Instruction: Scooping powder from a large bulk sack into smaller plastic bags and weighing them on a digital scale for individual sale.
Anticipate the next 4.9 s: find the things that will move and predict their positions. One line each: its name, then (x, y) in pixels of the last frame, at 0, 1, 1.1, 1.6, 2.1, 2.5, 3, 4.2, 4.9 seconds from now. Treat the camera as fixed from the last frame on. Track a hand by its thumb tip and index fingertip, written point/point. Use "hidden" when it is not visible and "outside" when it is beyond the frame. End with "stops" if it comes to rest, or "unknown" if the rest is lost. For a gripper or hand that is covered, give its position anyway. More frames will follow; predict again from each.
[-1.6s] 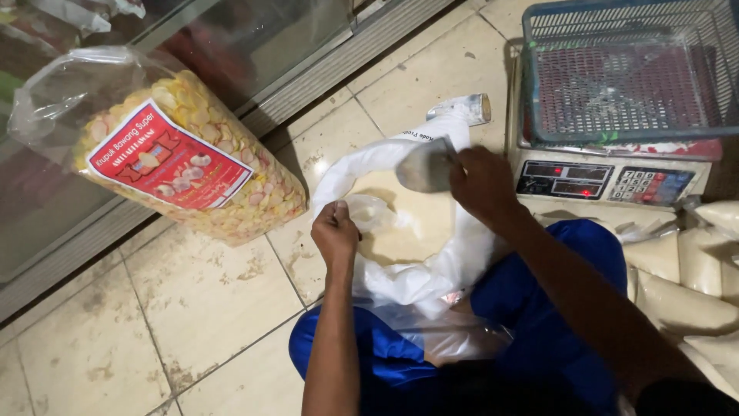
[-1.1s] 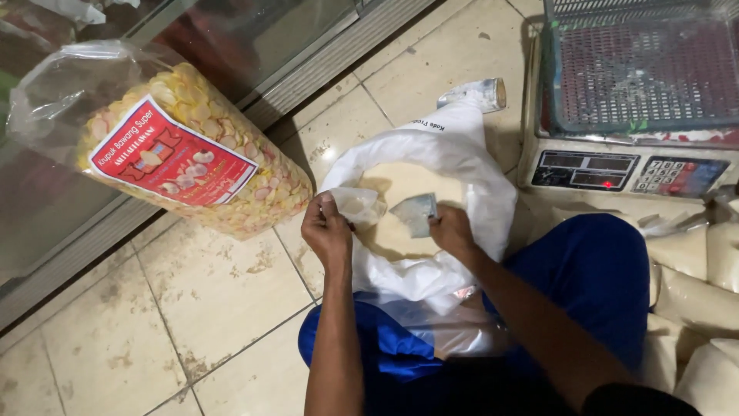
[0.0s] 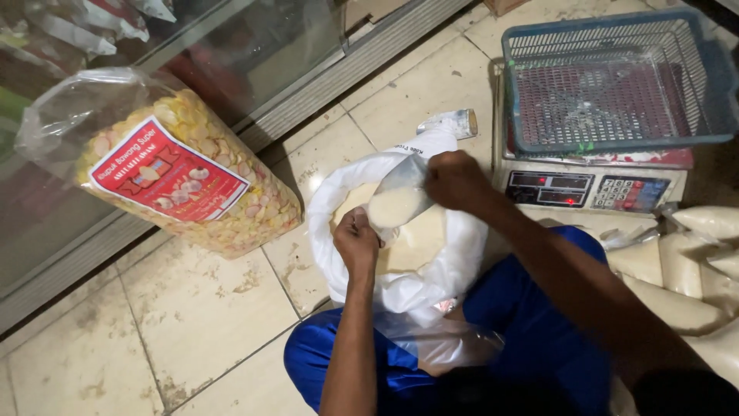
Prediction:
metal scoop: (400, 194) (421, 223) (414, 232) (413, 240) (405, 188) (361, 194) (425, 210) (445, 192) (373, 196)
small clear plastic bag of powder: (381, 229) (363, 217) (361, 219) (367, 223) (372, 225) (368, 230) (361, 218) (397, 221) (383, 236)
left hand: (358, 211)/(366, 210) (335, 214)/(339, 214) (332, 215)/(336, 216) (340, 218)/(347, 218) (350, 216)/(357, 218) (343, 216)/(350, 220) (328, 218)/(337, 218) (374, 210)/(379, 209) (358, 217)/(364, 217)
right hand: (432, 180)/(436, 179) (440, 220)/(442, 219) (433, 230)/(435, 229) (438, 230)/(441, 234) (435, 177)/(443, 180) (387, 195)/(384, 190) (446, 206)/(452, 205) (475, 187)/(482, 197) (401, 207)/(397, 206)

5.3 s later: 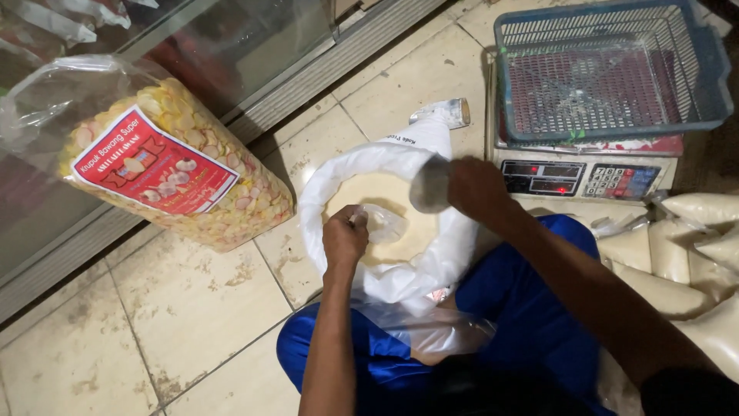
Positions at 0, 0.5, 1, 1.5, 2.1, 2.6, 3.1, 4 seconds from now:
metal scoop: (430, 186) (419, 222) (402, 237) (408, 189) (344, 185) (417, 185) (402, 235) (426, 192)
small clear plastic bag of powder: (383, 224) (359, 222) (361, 221) (366, 215) (360, 226) (361, 216) (358, 211) (380, 214)
left hand: (359, 215)/(359, 210) (329, 214)/(335, 213) (334, 207)/(338, 207) (343, 203)/(346, 203) (332, 205)/(338, 207) (333, 208)/(337, 207) (328, 202)/(334, 201) (357, 204)/(364, 205)
right hand: (456, 183)/(458, 181) (438, 218)/(441, 219) (423, 226)/(426, 231) (441, 184)/(446, 193) (365, 196)/(365, 192) (441, 184)/(445, 182) (417, 233)/(420, 234) (458, 189)/(462, 196)

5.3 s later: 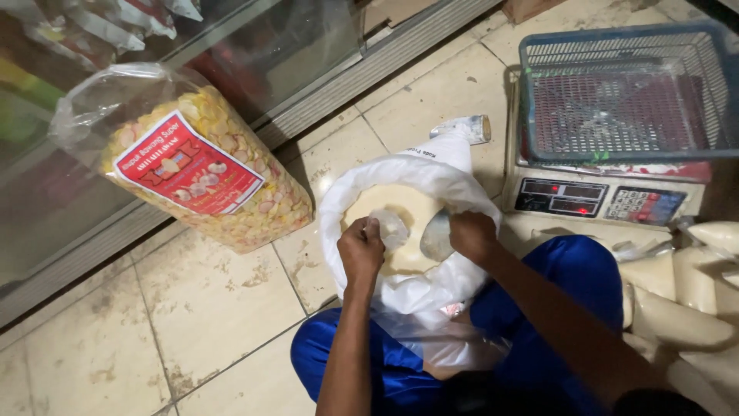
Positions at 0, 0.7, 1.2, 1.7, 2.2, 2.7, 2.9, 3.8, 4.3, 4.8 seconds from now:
left hand: (370, 222)/(372, 222) (369, 222)/(367, 216) (369, 221)/(372, 221) (357, 240)/(361, 244) (380, 216)/(397, 207) (380, 213)/(399, 213) (381, 224)/(394, 223) (369, 243)/(405, 228) (374, 209)/(387, 199) (347, 189)/(393, 175)
right hand: (456, 231)/(459, 230) (407, 211)/(406, 211) (405, 229)/(403, 222) (382, 222)/(405, 224) (389, 216)/(408, 228) (395, 213)/(415, 224) (394, 211)/(414, 223) (380, 210)/(393, 222) (389, 210)/(403, 221) (393, 201)/(399, 215)

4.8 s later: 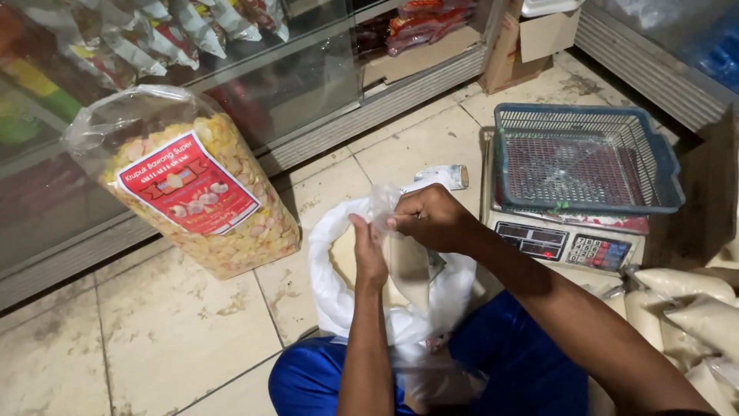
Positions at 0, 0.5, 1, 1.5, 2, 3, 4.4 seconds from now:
small clear plastic bag of powder: (402, 254) (384, 237) (406, 232) (516, 161) (568, 173) (555, 181) (554, 185)
left hand: (353, 211)/(393, 203) (429, 267)/(361, 237) (364, 203)/(374, 207) (529, 113)/(528, 111) (596, 135)/(589, 139) (578, 167)/(577, 170) (584, 164)/(586, 152)
right hand: (397, 222)/(402, 236) (398, 226)/(405, 235) (428, 213)/(437, 221) (572, 129)/(587, 136) (624, 149)/(638, 159) (616, 153)/(613, 150) (600, 161)/(597, 163)

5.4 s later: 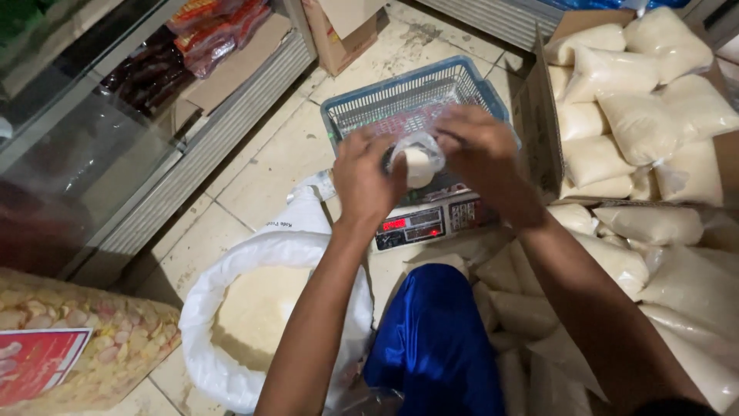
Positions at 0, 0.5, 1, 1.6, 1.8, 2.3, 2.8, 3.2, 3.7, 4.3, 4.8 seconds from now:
metal scoop: (315, 297) (315, 297) (305, 306) (296, 315) (300, 309) (283, 311) (400, 166) (448, 128) (452, 126) (444, 124) (446, 124)
left hand: (399, 161)/(392, 143) (307, 284)/(293, 270) (303, 366)/(295, 350) (291, 382)/(289, 366) (283, 387)/(286, 370) (290, 365)/(290, 351) (332, 237)/(337, 236) (401, 163)/(372, 172) (410, 178)/(392, 159) stops
right hand: (435, 137)/(432, 132) (393, 224)/(390, 226) (312, 286)/(314, 280) (314, 311)/(318, 306) (323, 300)/(331, 295) (301, 302)/(317, 303) (437, 165)/(444, 164) (484, 132)/(505, 124) (484, 128)/(500, 122) (480, 129)/(480, 120) (482, 127)/(494, 121)

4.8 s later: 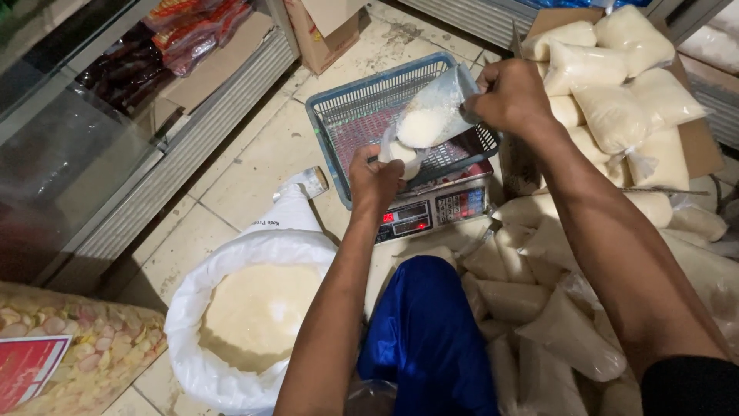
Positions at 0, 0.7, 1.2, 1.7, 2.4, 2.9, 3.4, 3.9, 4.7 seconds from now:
metal scoop: (436, 110) (432, 110) (432, 106) (437, 104) (393, 133) (297, 280) (292, 319) (300, 317) (300, 317)
small clear plastic bag of powder: (401, 155) (400, 156) (399, 155) (400, 155) (388, 170) (388, 170) (388, 170) (388, 170) (407, 153)
left hand: (400, 163)/(386, 148) (387, 167)/(382, 153) (380, 172)/(373, 157) (380, 172)/(373, 160) (348, 195)/(336, 180) (265, 334)/(261, 330) (267, 340)/(272, 348) (324, 286)/(316, 280) (401, 144)/(390, 146)
right hand: (471, 113)/(483, 106) (465, 109)/(466, 108) (465, 106)/(474, 107) (468, 108)/(479, 101) (421, 134)/(427, 132) (307, 279)/(305, 276) (289, 330)/(293, 334) (333, 298)/(336, 286) (409, 140)/(412, 140)

